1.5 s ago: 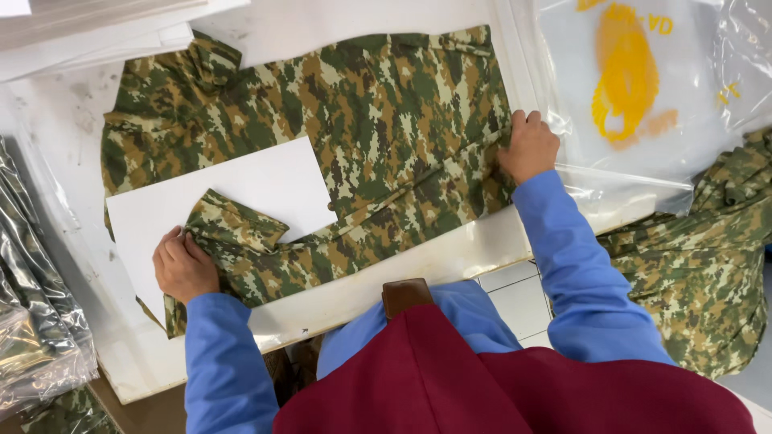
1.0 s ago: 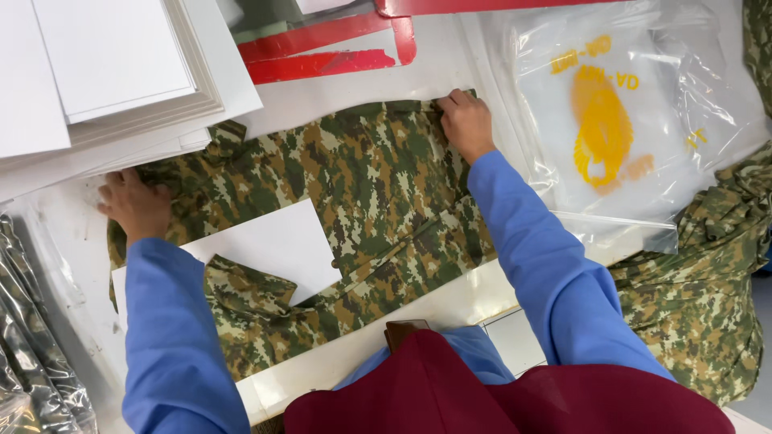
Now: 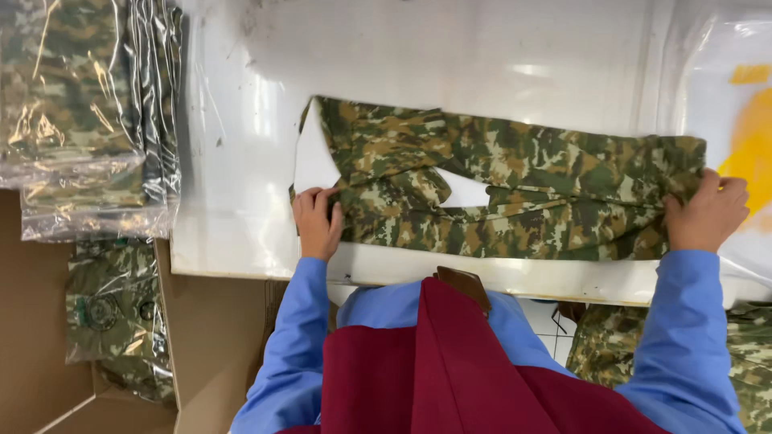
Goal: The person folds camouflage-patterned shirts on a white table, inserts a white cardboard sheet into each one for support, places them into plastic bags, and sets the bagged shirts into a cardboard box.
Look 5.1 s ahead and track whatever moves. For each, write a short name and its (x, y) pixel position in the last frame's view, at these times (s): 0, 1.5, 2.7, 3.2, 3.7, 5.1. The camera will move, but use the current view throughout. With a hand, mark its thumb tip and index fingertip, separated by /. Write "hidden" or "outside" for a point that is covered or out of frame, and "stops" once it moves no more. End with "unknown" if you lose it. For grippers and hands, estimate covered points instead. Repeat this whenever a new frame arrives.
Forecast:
camouflage shirt: (495, 181) (487, 185) (478, 186) (478, 185) (481, 183) (487, 184)
left hand: (337, 203)/(334, 193) (343, 178)/(336, 182) (335, 184)/(325, 183) (330, 180)/(320, 184) (330, 179)/(327, 184) (330, 185)/(325, 189)
right hand: (672, 198)/(707, 174) (355, 176)/(357, 179) unknown

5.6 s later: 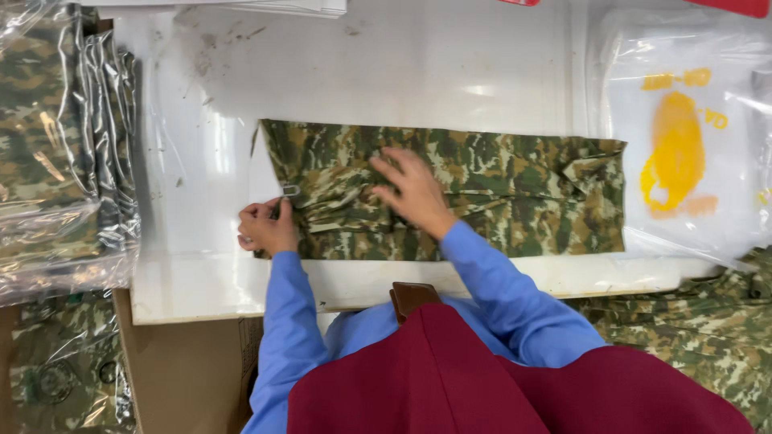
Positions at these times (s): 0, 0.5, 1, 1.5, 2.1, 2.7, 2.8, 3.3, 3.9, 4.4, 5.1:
camouflage shirt: (449, 190) (392, 186) (385, 151) (410, 127) (429, 173) stops
white cardboard sheet: (263, 171) (263, 171) (337, 239) (391, 224) (429, 269) (429, 269) (429, 269) (429, 269) (429, 269) (429, 269) hidden
clear plastic bag with yellow emblem: (675, 151) (675, 151) (675, 151) (675, 151) (675, 151) (701, 100) (601, 105) (437, 143) (437, 144) (392, 123) (387, 25)
left hand: (285, 203)/(278, 206) (270, 222)/(258, 221) (365, 283)/(359, 269) (342, 186)/(325, 188) (350, 251)/(335, 233) (428, 226)/(407, 187) (476, 230)/(441, 176) (388, 234)/(379, 228) (392, 229)/(372, 213) (341, 212)/(339, 189) (326, 82)/(305, 42)
right hand: (384, 183)/(389, 157) (449, 169)/(459, 154) (419, 202)/(411, 190) (422, 199)/(431, 218) (591, 190)/(614, 183) (669, 117)/(650, 121) (552, 129)/(543, 132) (398, 230)/(400, 213) (419, 200)/(418, 200) (482, 188)/(482, 175) (460, 50)/(472, 31)

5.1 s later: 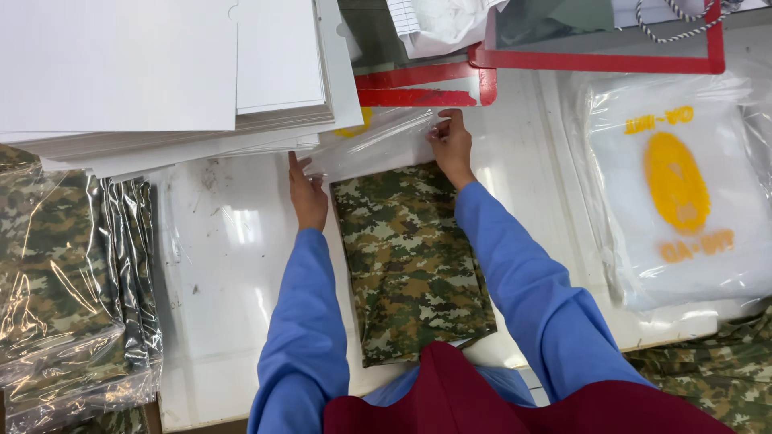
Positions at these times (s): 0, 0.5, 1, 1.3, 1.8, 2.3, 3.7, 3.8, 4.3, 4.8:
camouflage shirt: (413, 263) (413, 263) (414, 275) (416, 289) (408, 278) (408, 278) (304, 335) (259, 346) (89, 264) (66, 249)
clear plastic bag with yellow emblem: (362, 127) (367, 148) (334, 163) (358, 158) (383, 150) (405, 273) (307, 369) (260, 381) (83, 295) (53, 287)
left hand: (314, 184)/(290, 157) (350, 257)/(331, 211) (403, 188)/(410, 170) (436, 190)/(441, 183) (337, 239)/(345, 223) (369, 394)/(378, 373) outside outside (34, 409)/outside (161, 286)/(112, 268)
right hand: (433, 136)/(441, 119) (453, 178)/(460, 155) (447, 197)/(450, 186) (437, 200)/(451, 179) (466, 214)/(454, 209) (506, 371)/(484, 362) (369, 377)/(358, 345) (324, 382)/(313, 346) (215, 373)/(225, 332) (263, 405)/(255, 385)

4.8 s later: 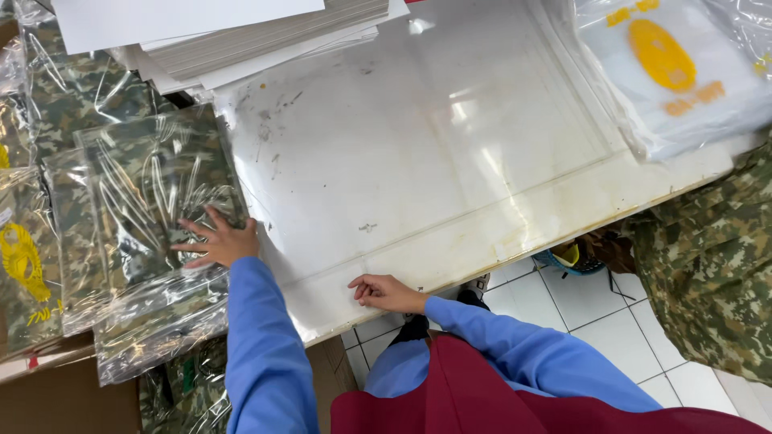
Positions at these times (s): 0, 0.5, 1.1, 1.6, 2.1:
camouflage shirt: (163, 199) (131, 211) hidden hidden hidden
clear plastic bag with yellow emblem: (163, 223) (133, 233) hidden hidden hidden
camouflage shirt: (718, 277) (718, 277) (718, 277) (718, 277) (754, 249)
left hand: (247, 222)/(206, 208) (237, 238)/(180, 223) unknown
right hand: (361, 301)/(349, 288) (365, 296)/(352, 289) (462, 290)/(451, 280) outside outside

